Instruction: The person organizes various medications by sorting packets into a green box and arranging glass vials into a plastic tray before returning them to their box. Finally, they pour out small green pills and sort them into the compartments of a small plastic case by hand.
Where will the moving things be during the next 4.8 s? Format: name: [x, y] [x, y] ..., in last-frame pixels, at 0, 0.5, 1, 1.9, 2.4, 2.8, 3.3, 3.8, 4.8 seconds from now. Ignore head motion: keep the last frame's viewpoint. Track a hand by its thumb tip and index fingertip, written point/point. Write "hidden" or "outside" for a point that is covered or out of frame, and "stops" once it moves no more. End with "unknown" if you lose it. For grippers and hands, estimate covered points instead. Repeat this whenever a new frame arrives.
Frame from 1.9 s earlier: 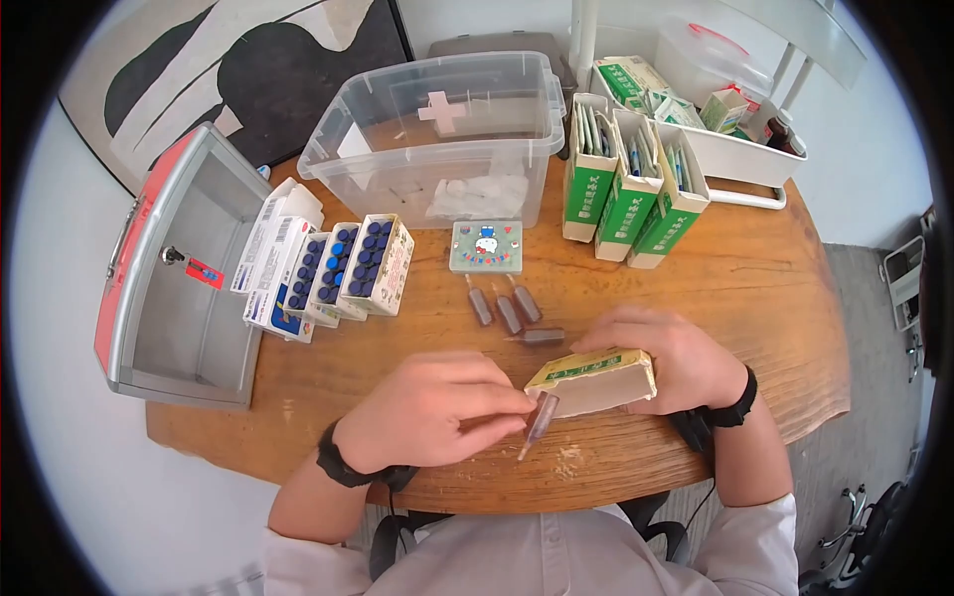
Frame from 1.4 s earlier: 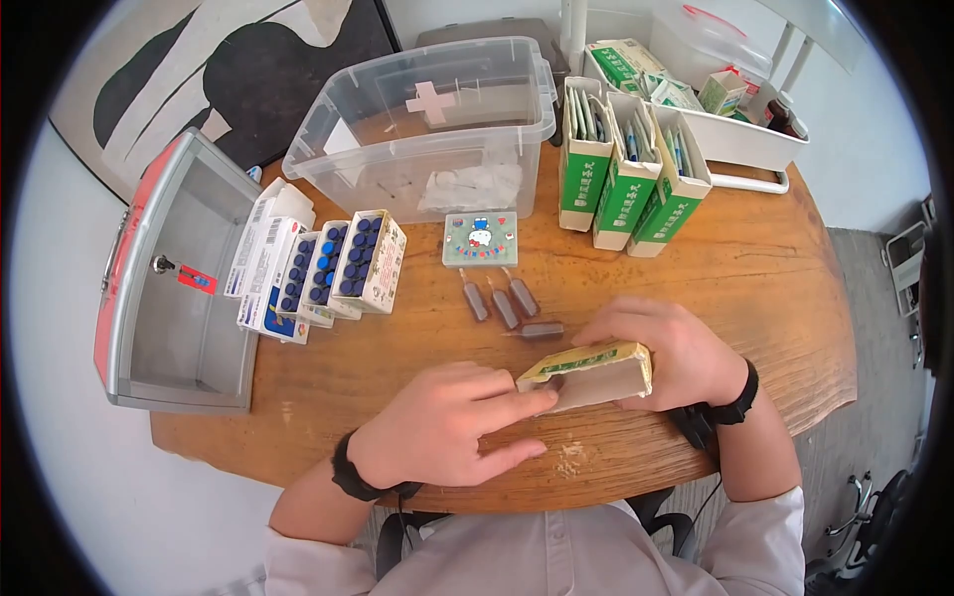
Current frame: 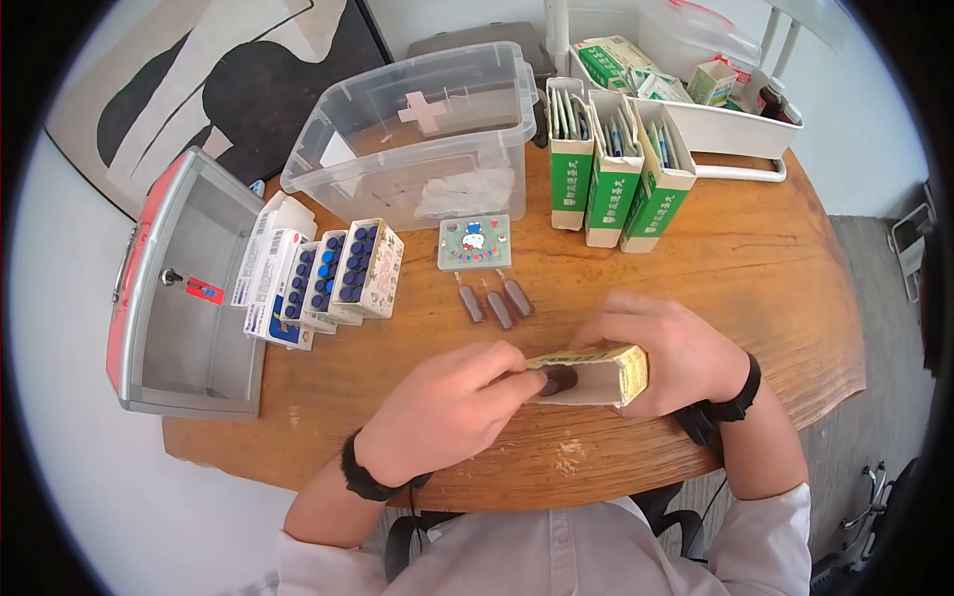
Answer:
yellow cardboard medicine box: [589, 375] [580, 377] [580, 383] [579, 390] [579, 380] [586, 381] [574, 379] [589, 383] [608, 376]
brown plastic vial: [470, 302] [470, 341] [471, 387] hidden hidden hidden hidden hidden hidden
brown plastic vial: [498, 308] [498, 308] [498, 308] [504, 317] [554, 398] [572, 385] hidden hidden hidden
brown plastic vial: [517, 297] [517, 297] [517, 297] [517, 297] [517, 297] [517, 297] [498, 321] [563, 415] hidden
left hand: [515, 399]/[535, 389] [465, 353]/[498, 328] [478, 407]/[478, 382] [485, 324]/[501, 306] [515, 411]/[531, 403] [517, 386]/[567, 378] [486, 330]/[511, 306] [539, 430]/[568, 391] [590, 412]/[595, 385]

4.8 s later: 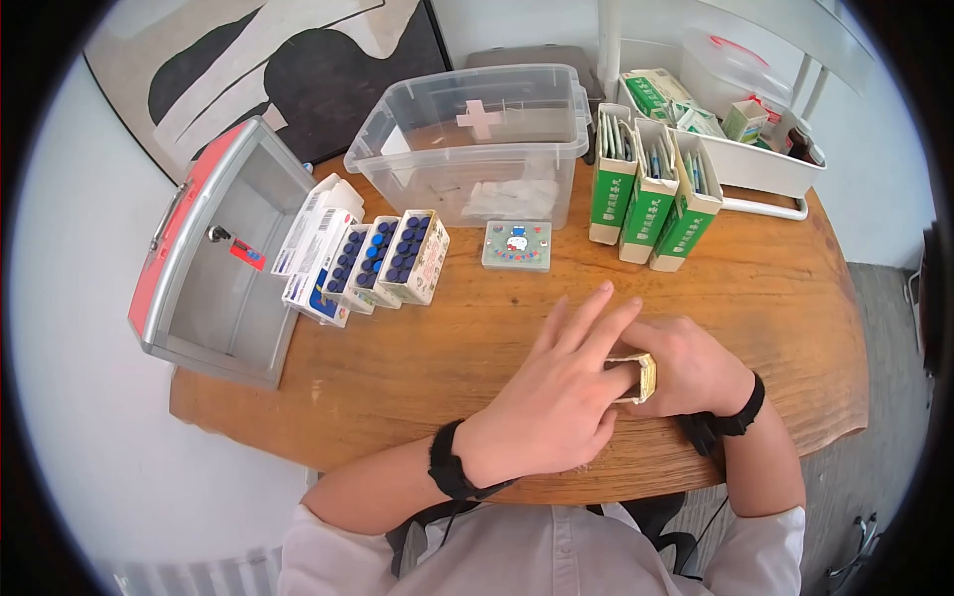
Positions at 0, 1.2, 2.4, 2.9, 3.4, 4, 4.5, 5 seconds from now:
yellow cardboard medicine box: [629, 378] [590, 363] [444, 259] stops
clear Hello Kitty pill case: [516, 244] [516, 244] [516, 244] [533, 294] [550, 382] [550, 393] [539, 314] [531, 301]
left hand: [611, 408]/[618, 382] [550, 403]/[574, 377] [490, 338]/[485, 327] [544, 343]/[551, 285] [548, 417]/[539, 353] [513, 426]/[521, 369] [506, 337]/[523, 326] [494, 304]/[510, 306]
right hand: [620, 400]/[614, 349] [613, 388]/[593, 328] [613, 381]/[594, 318] [608, 377]/[595, 305] [563, 418]/[556, 355] [555, 418]/[541, 358] [552, 313]/[543, 324] [545, 311]/[539, 311]

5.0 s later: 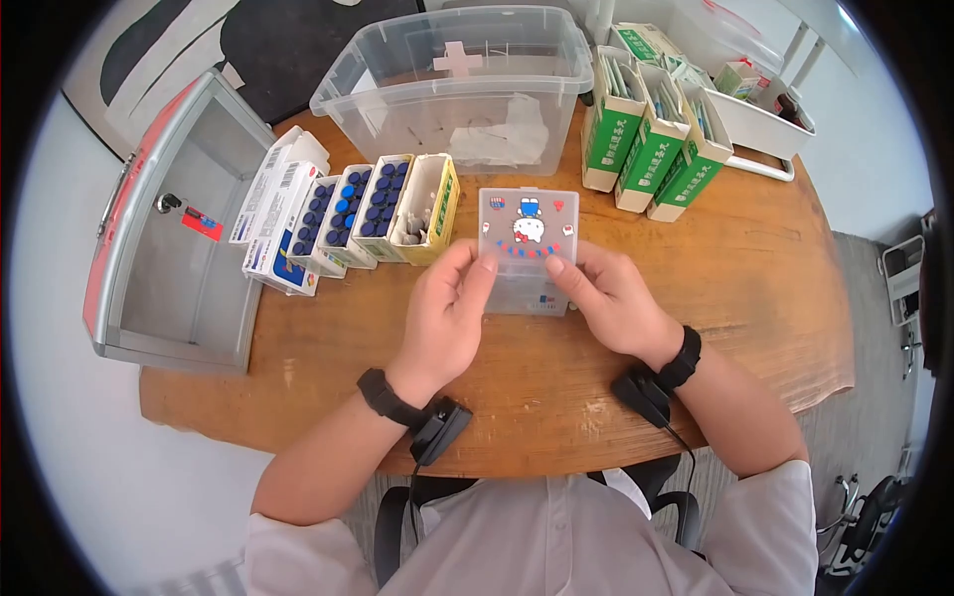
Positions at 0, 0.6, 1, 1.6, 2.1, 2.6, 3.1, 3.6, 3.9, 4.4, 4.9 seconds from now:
clear Hello Kitty pill case: [528, 252] [544, 310] [550, 429] [539, 399] stops
small green pill: hidden hidden [463, 358] [496, 380] [524, 398] [513, 372] [513, 372] hidden hidden hidden hidden
left hand: [491, 255]/[507, 258] [487, 332]/[500, 315] [496, 458]/[522, 444] [491, 350]/[489, 342] [509, 402]/[514, 397] [511, 340]/[518, 331] [508, 351]/[503, 340] [502, 399]/[507, 376] [495, 344]/[495, 324] [479, 321]/[484, 314] [490, 349]/[487, 342]
right hand: [548, 262]/[535, 263] [577, 249]/[557, 234] [593, 308]/[581, 273] [591, 304]/[580, 287] [600, 315]/[589, 295] [582, 342]/[576, 325] [581, 317]/[580, 303] [580, 374]/[577, 355] [587, 297]/[583, 278] [584, 314]/[578, 301] [584, 339]/[582, 330]

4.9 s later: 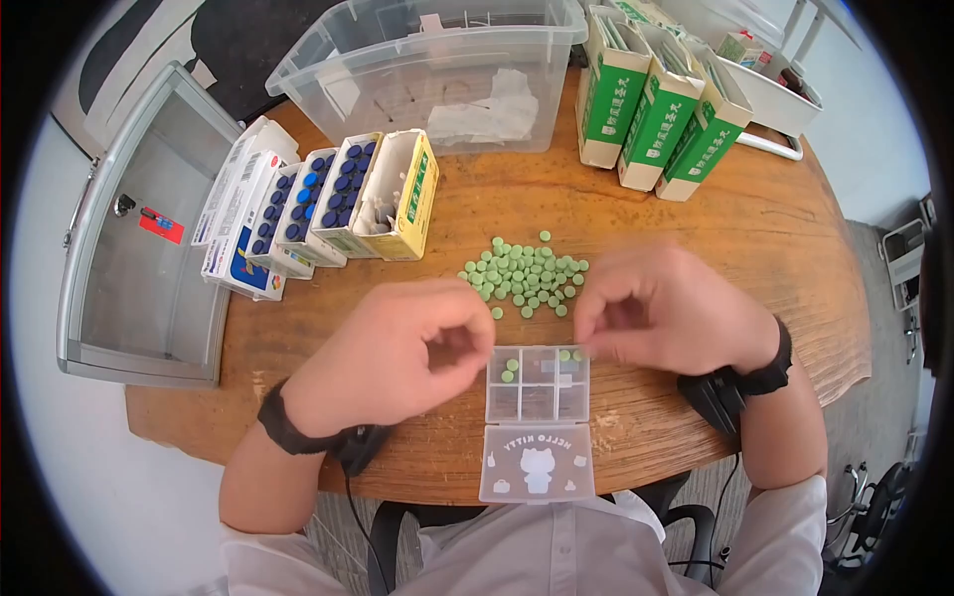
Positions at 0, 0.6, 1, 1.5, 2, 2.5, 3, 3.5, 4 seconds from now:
left hand: [476, 357]/[472, 348] [489, 380]/[494, 356] [462, 325]/[469, 309] [485, 386]/[492, 384] [454, 327]/[460, 316] [473, 336]/[477, 324] [468, 332]/[463, 319] [461, 342]/[458, 326] [452, 338]/[449, 333]
right hand: [593, 341]/[590, 330] [597, 290]/[603, 271] [603, 307]/[596, 293] [579, 370]/[567, 357] [573, 312]/[576, 285] [586, 308]/[583, 292] [580, 339]/[579, 324] [584, 301]/[574, 280] [580, 311]/[577, 296]

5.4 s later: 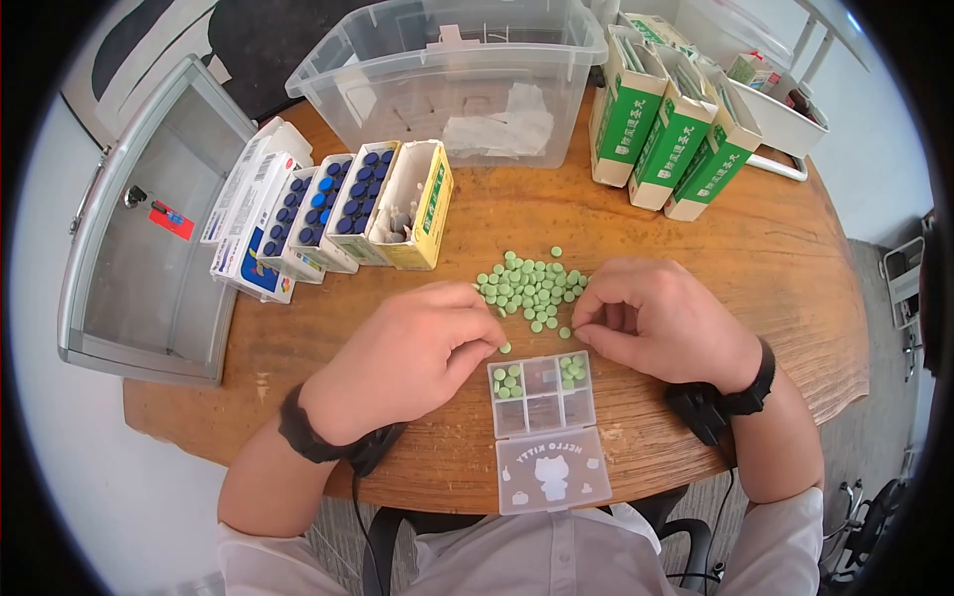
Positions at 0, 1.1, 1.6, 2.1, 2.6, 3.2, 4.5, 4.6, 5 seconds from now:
left hand: [487, 352]/[492, 342] [477, 349]/[484, 344] [499, 409]/[505, 383] [487, 348]/[503, 312] [471, 334]/[485, 315] [502, 407]/[517, 368] [481, 345]/[490, 337] [484, 347]/[494, 341] [488, 375]/[499, 367]
right hand: [591, 335]/[590, 325] [588, 329]/[583, 320] [589, 363]/[582, 345] [589, 323]/[585, 311] [586, 327]/[583, 313] [584, 351]/[575, 341] [614, 321]/[603, 306] [613, 320]/[601, 306] [598, 320]/[585, 301]

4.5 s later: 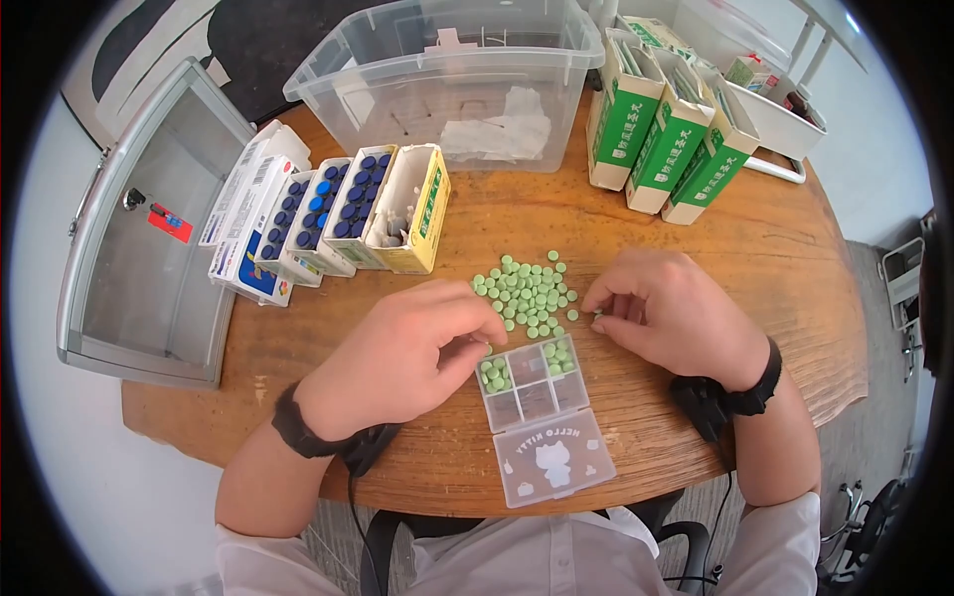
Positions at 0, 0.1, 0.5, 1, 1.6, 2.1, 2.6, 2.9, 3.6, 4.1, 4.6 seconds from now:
left hand: [477, 349]/[487, 341] [480, 351]/[490, 346] [484, 379]/[495, 371] [508, 418]/[508, 368] [484, 358]/[497, 341] [500, 377]/[508, 369] [496, 386]/[514, 379] [486, 345]/[511, 331] [494, 372]/[515, 372] [480, 337]/[506, 324] [481, 349]/[481, 341]
right hand: [610, 325]/[599, 310] [609, 324]/[597, 310] [595, 324]/[581, 305] [594, 325]/[584, 311] [592, 326]/[587, 316] [594, 369]/[587, 364] [584, 371]/[582, 358] [594, 327]/[583, 314] [598, 348]/[589, 336] [587, 336]/[582, 323] [583, 344]/[576, 329]

